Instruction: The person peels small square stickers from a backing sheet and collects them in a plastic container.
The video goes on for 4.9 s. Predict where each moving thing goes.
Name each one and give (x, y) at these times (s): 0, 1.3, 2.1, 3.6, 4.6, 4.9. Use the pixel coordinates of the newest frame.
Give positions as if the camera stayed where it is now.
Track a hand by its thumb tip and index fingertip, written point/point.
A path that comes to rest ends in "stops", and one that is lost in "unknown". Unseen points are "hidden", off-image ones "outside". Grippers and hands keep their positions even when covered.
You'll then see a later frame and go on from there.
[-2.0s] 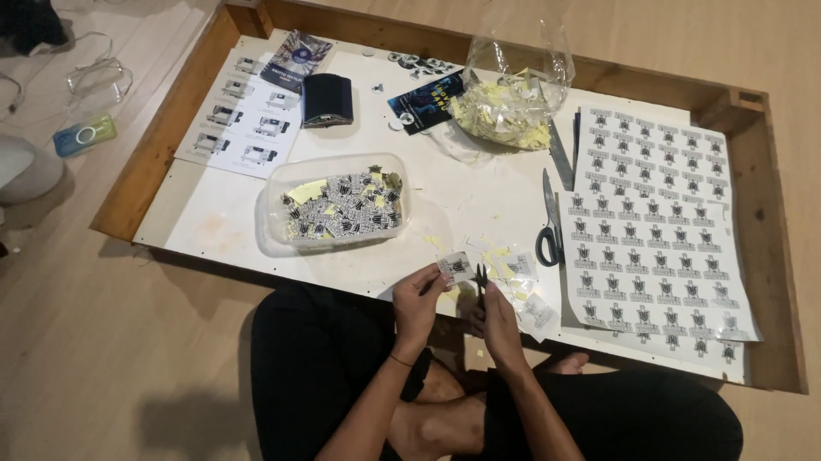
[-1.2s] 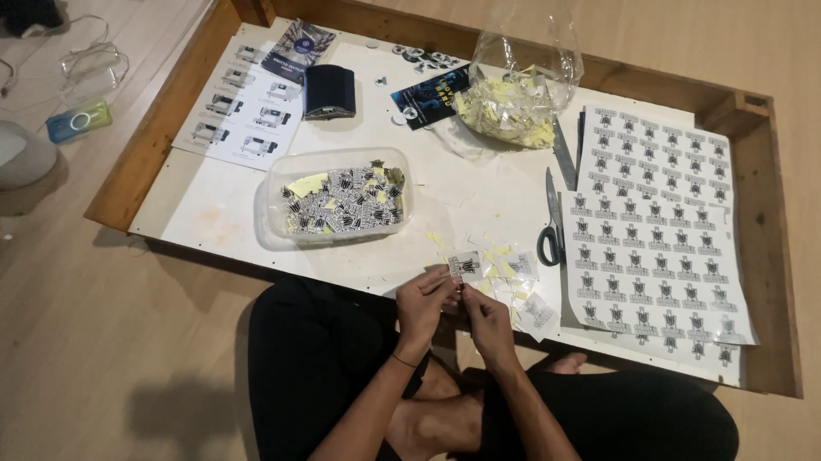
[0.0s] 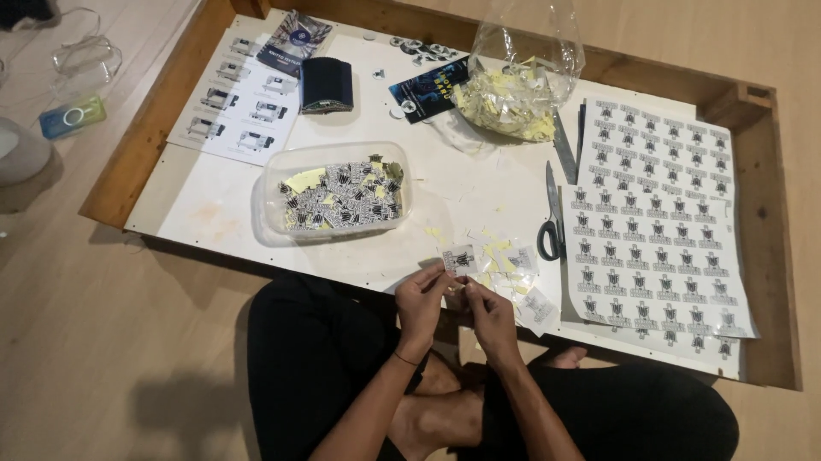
small printed square sticker: (459, 261) (466, 269) (453, 272) (460, 276) (457, 281) (451, 278)
small black thread snips: (464, 288) (471, 292) (467, 295) (470, 300) (486, 291) (496, 293)
right hand: (464, 287)/(450, 285) (468, 287)/(465, 289) (466, 291)/(456, 292) (469, 289)/(462, 304) (469, 287)/(468, 282) (470, 287)/(470, 287)

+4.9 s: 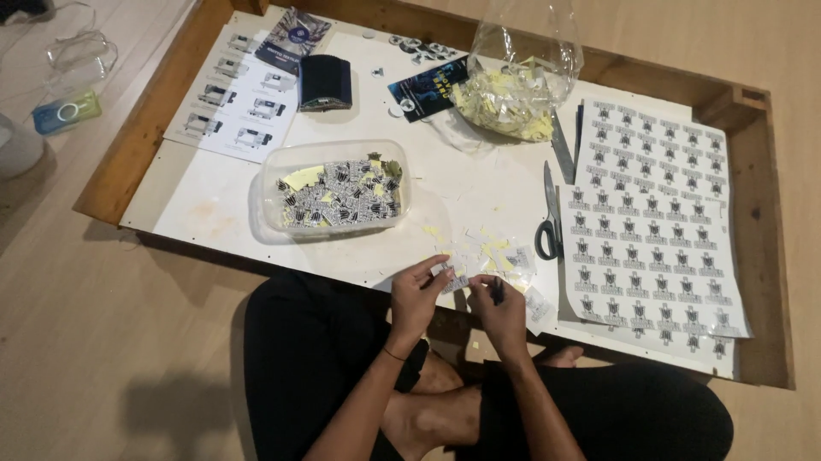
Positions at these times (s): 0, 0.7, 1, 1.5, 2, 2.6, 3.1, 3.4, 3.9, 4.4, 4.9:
small black thread snips: (496, 292) (472, 279) (472, 282) (464, 294) (464, 300) hidden hidden hidden hidden hidden (488, 286)
right hand: (470, 286)/(470, 286) (475, 284)/(467, 269) (472, 283)/(459, 273) (472, 289)/(459, 274) (466, 289)/(453, 277) (465, 290)/(455, 278) (464, 289)/(456, 285) (463, 289)/(459, 279) (464, 288)/(462, 274) (462, 288)/(462, 274) (472, 282)/(472, 272)

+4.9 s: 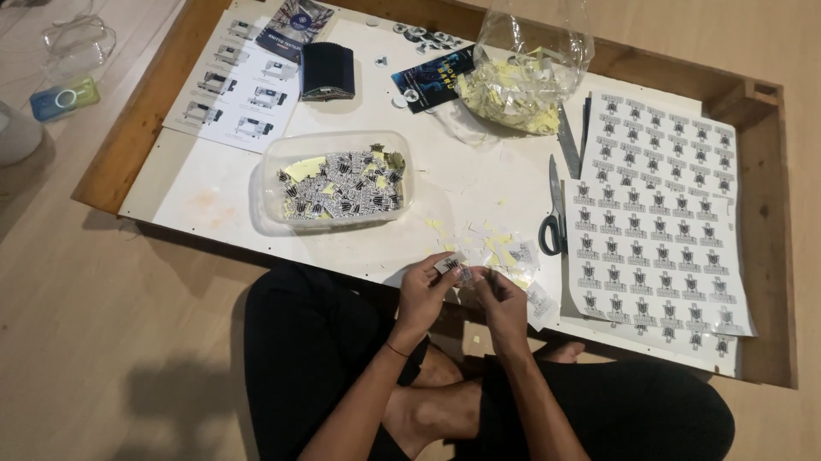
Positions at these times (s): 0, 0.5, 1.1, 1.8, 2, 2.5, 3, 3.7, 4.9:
small black thread snips: (490, 283) (495, 281) (490, 286) (465, 293) hidden hidden hidden hidden hidden
right hand: (474, 279)/(474, 269) (471, 278)/(471, 277) (463, 280)/(467, 282) (471, 288)/(458, 280) (467, 291)/(455, 281) (466, 289)/(455, 281) (464, 286)/(451, 289) (462, 281)/(447, 290) (466, 286)/(456, 279)

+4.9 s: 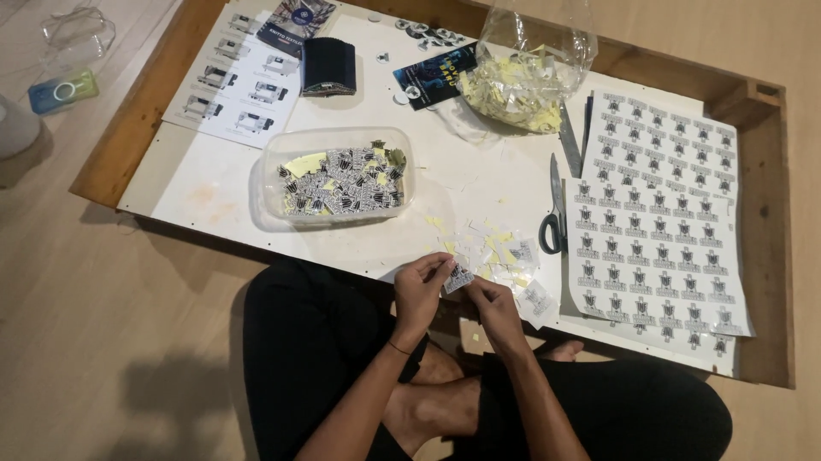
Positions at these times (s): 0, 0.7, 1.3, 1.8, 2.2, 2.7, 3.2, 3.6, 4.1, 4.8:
small printed square sticker: (458, 277) (459, 277) (463, 279) (464, 281) (463, 279) (459, 286) (456, 287) (452, 287) (452, 268) (453, 259)
small black thread snips: hidden hidden hidden hidden hidden hidden (494, 286) (496, 283) (496, 280) (467, 282)
right hand: (467, 284)/(457, 278) (466, 281)/(454, 278) (469, 282)/(456, 282) (467, 281)/(455, 281) (472, 280)/(459, 277) (484, 267)/(474, 282) (514, 258)/(476, 279) (469, 277)/(467, 282) (473, 273)/(470, 278) (470, 279)/(456, 289)

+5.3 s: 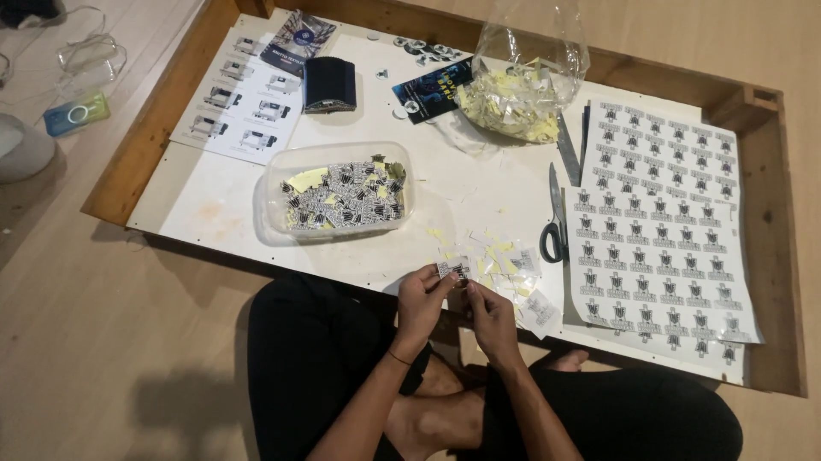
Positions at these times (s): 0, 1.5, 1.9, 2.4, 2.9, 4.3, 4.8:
small printed square sticker: (454, 270) (458, 272) (447, 266) (451, 270) (453, 271) (453, 273) (463, 287)
small black thread snips: (467, 292) (487, 288) (459, 294) (459, 295) (458, 293) (460, 293) (490, 286)
right hand: (471, 287)/(455, 291) (470, 287)/(469, 285) (464, 289)/(449, 289) (463, 286)/(461, 315) (461, 287)/(461, 316) (461, 288)/(452, 311) (475, 286)/(473, 284)

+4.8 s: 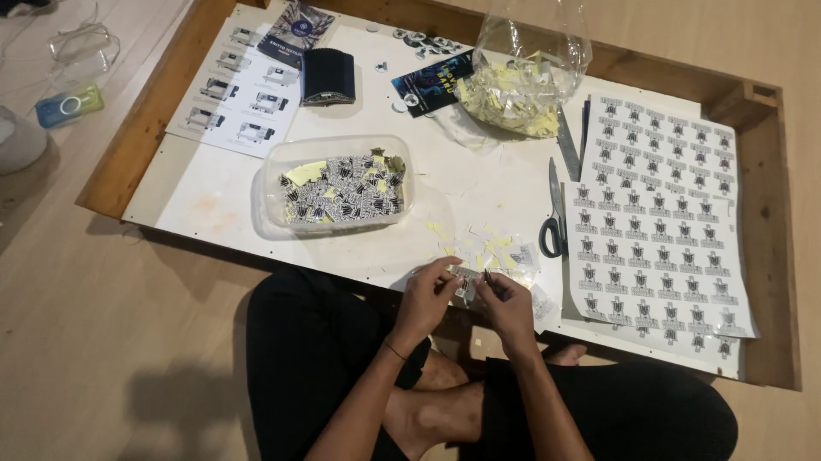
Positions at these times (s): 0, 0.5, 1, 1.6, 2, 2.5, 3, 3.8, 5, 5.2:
small printed square sticker: (464, 283) (474, 267) (459, 261) (463, 264) (466, 268) (467, 269) (468, 266) (454, 265) stops
small black thread snips: (491, 283) (503, 282) (476, 290) (463, 289) (461, 289) hidden hidden (466, 289) hidden hidden
right hand: (476, 283)/(474, 281) (486, 278)/(483, 280) (477, 283)/(464, 280) (465, 286)/(458, 306) (461, 282)/(459, 310) (465, 284)/(460, 307) (473, 280)/(475, 275) (471, 281)/(453, 299) stops

